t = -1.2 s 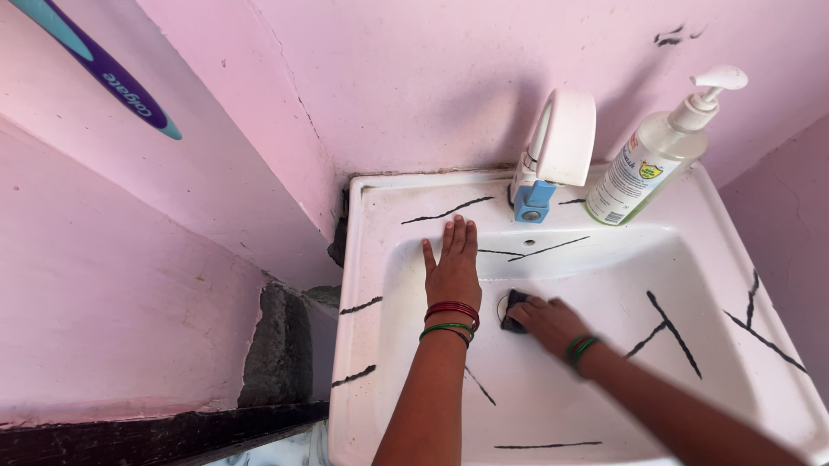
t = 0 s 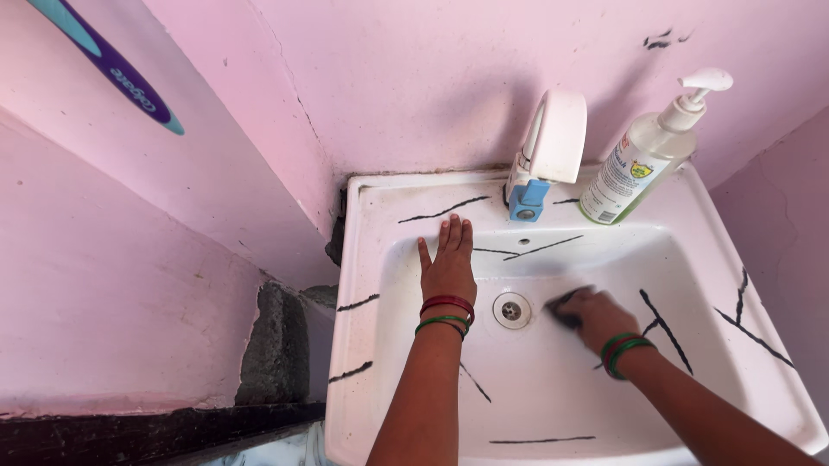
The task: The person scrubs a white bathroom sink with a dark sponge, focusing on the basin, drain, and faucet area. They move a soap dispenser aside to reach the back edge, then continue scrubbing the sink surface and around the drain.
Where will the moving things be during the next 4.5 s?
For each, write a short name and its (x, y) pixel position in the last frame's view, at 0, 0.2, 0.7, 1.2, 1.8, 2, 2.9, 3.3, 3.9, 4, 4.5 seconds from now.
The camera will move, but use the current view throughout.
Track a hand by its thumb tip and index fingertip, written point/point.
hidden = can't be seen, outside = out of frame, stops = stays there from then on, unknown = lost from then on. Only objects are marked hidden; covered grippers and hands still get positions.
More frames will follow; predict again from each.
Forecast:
dark scrubbing sponge: (569, 308) (494, 339) (551, 340) (579, 366) (427, 378) (422, 393) (417, 383) (420, 333) (413, 352) (412, 387) (412, 368)
left hand: (451, 265)/(464, 219) (452, 264)/(465, 220) (451, 264)/(465, 222) (423, 286)/(438, 241) (384, 309)/(393, 263) (385, 311)/(398, 264) (390, 313)/(397, 262) stops
right hand: (578, 330)/(558, 315) (503, 359)/(491, 332) (549, 361)/(542, 336) (572, 387)/(567, 356) (429, 384)/(424, 356) (424, 398)/(417, 371) (415, 386)/(420, 362) (416, 351)/(422, 328) (409, 366)/(416, 342) (408, 393)/(413, 366) (415, 380)/(414, 347)

